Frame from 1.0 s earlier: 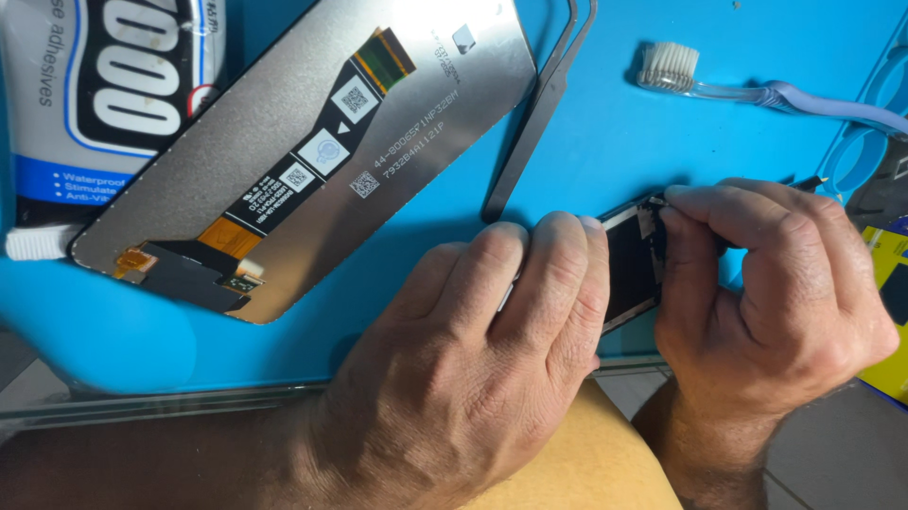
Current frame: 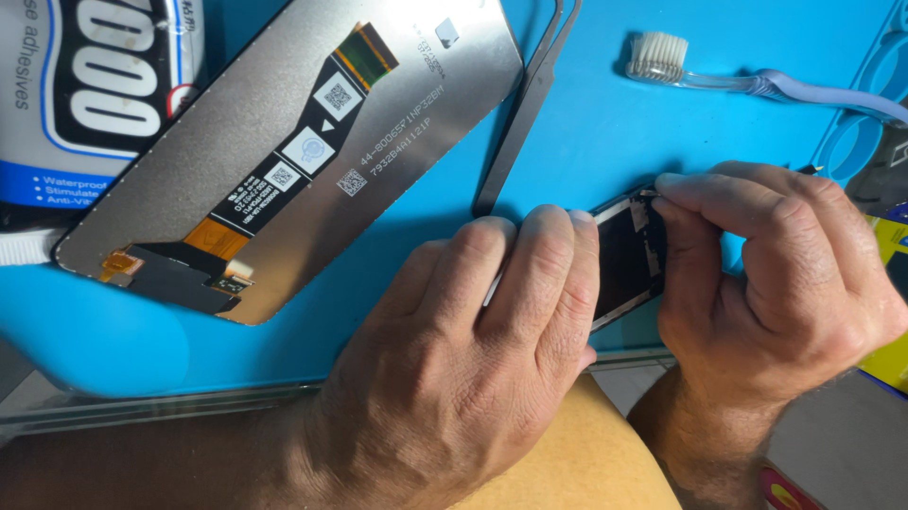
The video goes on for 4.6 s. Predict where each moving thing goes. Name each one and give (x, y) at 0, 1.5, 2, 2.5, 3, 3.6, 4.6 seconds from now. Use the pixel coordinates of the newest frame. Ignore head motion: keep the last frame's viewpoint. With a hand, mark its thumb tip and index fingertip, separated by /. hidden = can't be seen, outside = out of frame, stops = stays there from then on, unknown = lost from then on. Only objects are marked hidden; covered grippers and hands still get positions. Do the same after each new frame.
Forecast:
small dark-handled screwdriver: (731, 195) (663, 274) (668, 279) (724, 232) (718, 223) (715, 225) (773, 261)
left hand: (602, 301)/(574, 214) (662, 192)/(668, 197) (610, 189)/(654, 185) (586, 379)/(559, 255) (574, 283)/(560, 248) (583, 339)/(568, 232) (587, 391)/(552, 249)
right hand: (674, 165)/(677, 189) (687, 255)/(689, 278) (688, 255)/(689, 273) (684, 196)/(698, 218) (675, 178)/(691, 205) (675, 180)/(695, 204) (721, 231)/(733, 245)

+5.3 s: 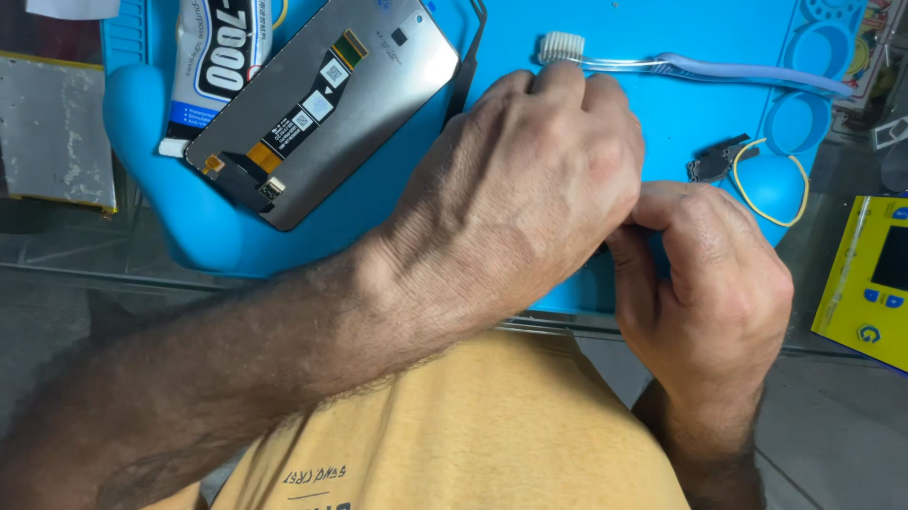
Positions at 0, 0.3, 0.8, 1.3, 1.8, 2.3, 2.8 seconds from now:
small dark-handled screwdriver: (618, 206) (595, 216) (612, 210) (679, 208) (642, 193) (645, 213) (645, 215)
left hand: (571, 144)/(583, 169) (579, 129)/(585, 140) (562, 117)/(573, 96) (545, 295)/(519, 130) (539, 283)/(523, 149) (510, 215)/(524, 159) (510, 214)/(523, 158)
right hand: (618, 204)/(627, 220) (612, 201)/(622, 213) (633, 193)/(643, 210) (644, 166)/(649, 183) (623, 148)/(629, 166) (620, 156)/(631, 184) (620, 152)/(627, 181)

